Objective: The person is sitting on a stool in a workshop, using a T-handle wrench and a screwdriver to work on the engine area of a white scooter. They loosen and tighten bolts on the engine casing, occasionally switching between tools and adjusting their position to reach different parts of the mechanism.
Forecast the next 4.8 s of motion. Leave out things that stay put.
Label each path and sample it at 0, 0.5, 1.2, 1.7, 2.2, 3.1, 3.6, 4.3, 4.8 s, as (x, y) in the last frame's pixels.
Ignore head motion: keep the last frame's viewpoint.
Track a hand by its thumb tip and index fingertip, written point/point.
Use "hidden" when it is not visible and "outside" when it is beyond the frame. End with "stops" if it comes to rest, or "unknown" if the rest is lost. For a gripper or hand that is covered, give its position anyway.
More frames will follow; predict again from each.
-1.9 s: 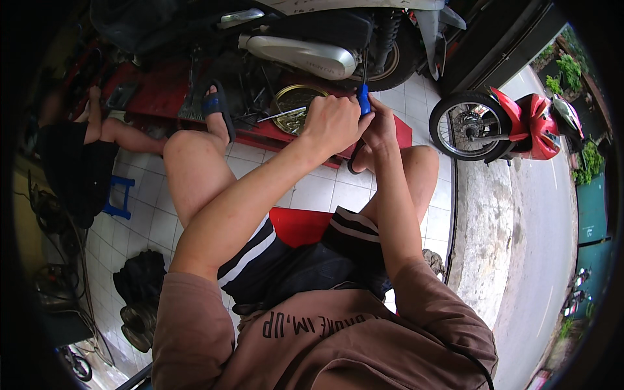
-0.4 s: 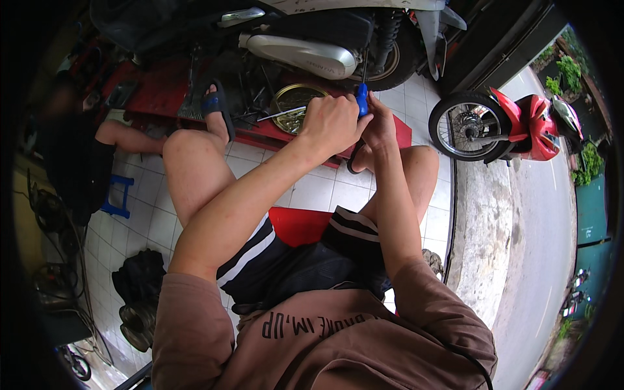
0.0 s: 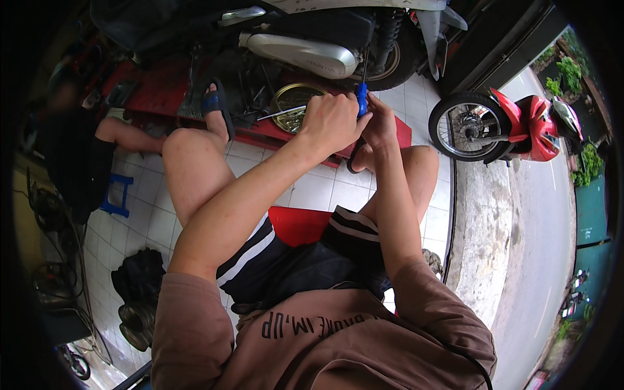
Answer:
blue-handled screwdriver: (362, 95) (358, 94) (361, 94) (358, 94) (357, 90) (361, 100) hidden hidden (365, 69)
left hand: (367, 119)/(346, 109) (361, 119)/(343, 108) (363, 114)/(344, 108) (363, 114)/(341, 113) (362, 112)/(342, 118) (368, 122)/(356, 131) (357, 138)/(354, 142) (336, 170)/(338, 167) (361, 87)/(339, 84)
right hand: (371, 88)/(357, 90) (368, 87)/(355, 90) (367, 90)/(353, 89) (364, 88)/(353, 92) (378, 59)/(365, 56) (381, 52)/(375, 52) (372, 48)/(372, 51) (329, 115)/(326, 118) (392, 54)/(382, 65)

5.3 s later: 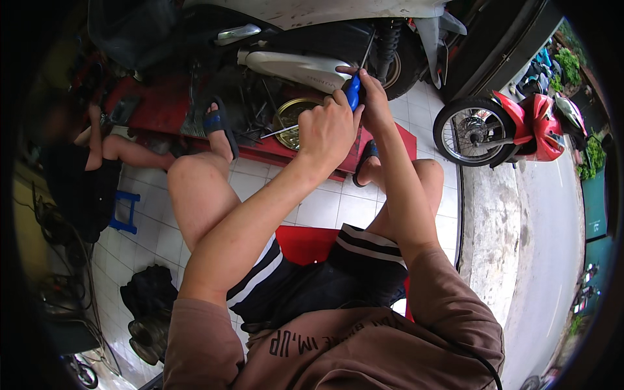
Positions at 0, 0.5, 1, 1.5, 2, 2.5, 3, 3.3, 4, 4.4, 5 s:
blue-handled screwdriver: (355, 86) (354, 85) (354, 87) (354, 86) (356, 85) (354, 84) (360, 72) (358, 68) (359, 68) (352, 64) (356, 74)
left hand: (359, 107)/(337, 108) (361, 110)/(338, 113) (361, 111)/(338, 115) (361, 111)/(338, 114) (363, 111)/(338, 115) (358, 100)/(344, 115) (364, 89)/(340, 90) (363, 85)/(338, 88) (365, 87)/(338, 85) (357, 75)/(346, 96) (363, 92)/(339, 97)
right hand: (363, 68)/(339, 69) (359, 70)/(338, 71) (359, 71)/(337, 74) (359, 70)/(338, 72) (359, 70)/(339, 72) (360, 70)/(340, 72) (370, 66)/(353, 68) (367, 61)/(352, 66) (369, 62)/(351, 56) (367, 61)/(348, 52) (361, 59)/(355, 66)

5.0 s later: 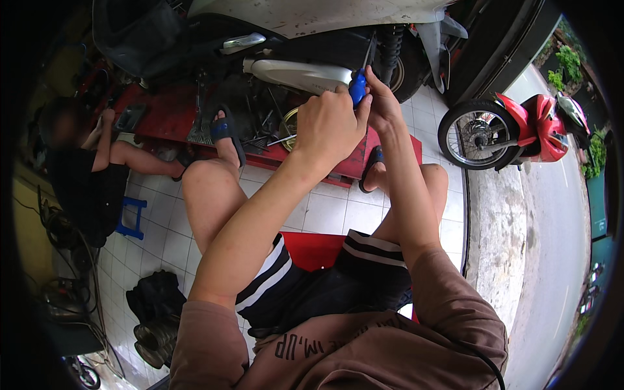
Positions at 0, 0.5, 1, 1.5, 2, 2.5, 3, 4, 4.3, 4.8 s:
blue-handled screwdriver: (359, 82) (360, 82) (361, 75) (365, 81) (373, 89) (371, 86) (359, 83) (364, 87) (364, 84) (359, 86)
left hand: (366, 100)/(343, 105) (372, 103)/(343, 104) (354, 80)/(364, 106) (377, 102)/(349, 108) (364, 93)/(361, 120) (378, 116)/(354, 108) (362, 103)/(349, 115) (373, 107)/(346, 111) (366, 102)/(350, 129) (364, 106)/(341, 122)
right hand: (364, 67)/(358, 74) (370, 69)/(355, 71) (373, 78)/(351, 63) (373, 70)/(363, 77) (387, 82)/(361, 73) (386, 78)/(355, 69) (368, 80)/(349, 74) (371, 75)/(361, 87) (378, 82)/(356, 78) (368, 74)/(351, 78)

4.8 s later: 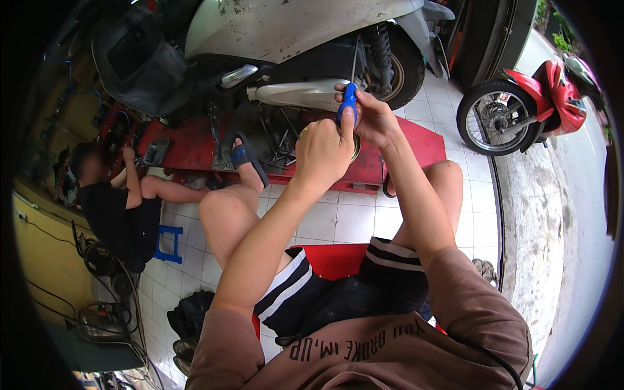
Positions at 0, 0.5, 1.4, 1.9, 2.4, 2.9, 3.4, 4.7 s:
left hand: (355, 116)/(340, 135) (361, 116)/(340, 128) (368, 118)/(343, 124) (361, 117)/(337, 127) (362, 118)/(337, 127) (355, 110)/(333, 126) (362, 118)/(335, 121) (363, 126)/(354, 103)
right hand: (356, 83)/(342, 90) (363, 89)/(345, 88) (369, 86)/(349, 89) (361, 88)/(344, 90) (365, 86)/(347, 94) (358, 97)/(340, 87) (364, 90)/(344, 84) (368, 84)/(349, 85)

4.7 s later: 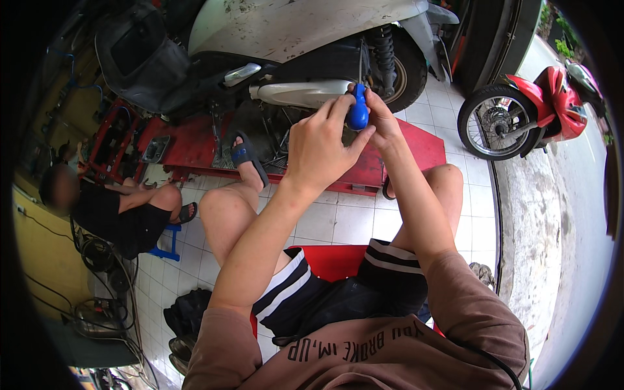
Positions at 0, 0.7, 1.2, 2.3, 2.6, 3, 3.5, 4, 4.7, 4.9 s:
blue-handled screwdriver: (359, 100) (344, 96) (359, 104) (344, 134) (350, 124) (338, 116) (344, 112) (346, 110) (326, 121) (345, 110)
left hand: (362, 128)/(354, 105) (345, 107)/(336, 99) (362, 119)/(366, 111) (375, 152)/(365, 149) (371, 163)/(355, 144) (332, 152)/(330, 142) (341, 151)/(338, 138) (364, 142)/(341, 133) (341, 149)/(338, 138) (339, 148)/(337, 139)
right hand: (368, 86)/(349, 87) (367, 49)/(370, 45) (363, 45)/(369, 41) (355, 119)/(342, 124) (326, 90)/(318, 97) (326, 84)/(322, 88) (333, 80)/(328, 85) (332, 81)/(327, 85) unknown

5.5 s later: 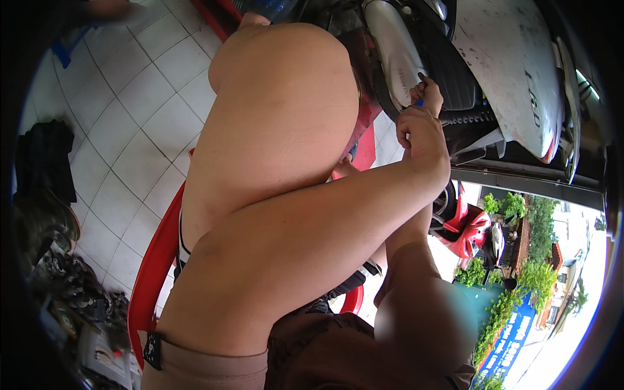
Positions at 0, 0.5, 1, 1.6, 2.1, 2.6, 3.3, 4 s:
blue-handled screwdriver: (419, 103) (412, 99) (400, 109) (412, 110) (407, 98) (406, 100) (411, 98) (412, 101)
left hand: (413, 132)/(409, 118) (408, 112)/(396, 116) (380, 63)/(332, 71) (402, 132)/(388, 110) (408, 113)/(378, 113) (407, 108)/(384, 110) (413, 113)/(382, 114) (422, 112)/(387, 112)
right hand: (423, 73)/(417, 71) (420, 92)/(401, 82) (413, 101)/(403, 91) (419, 94)/(406, 92) (414, 95)/(401, 85) (416, 94)/(401, 89) (420, 96)/(410, 94) (419, 96)/(406, 93)

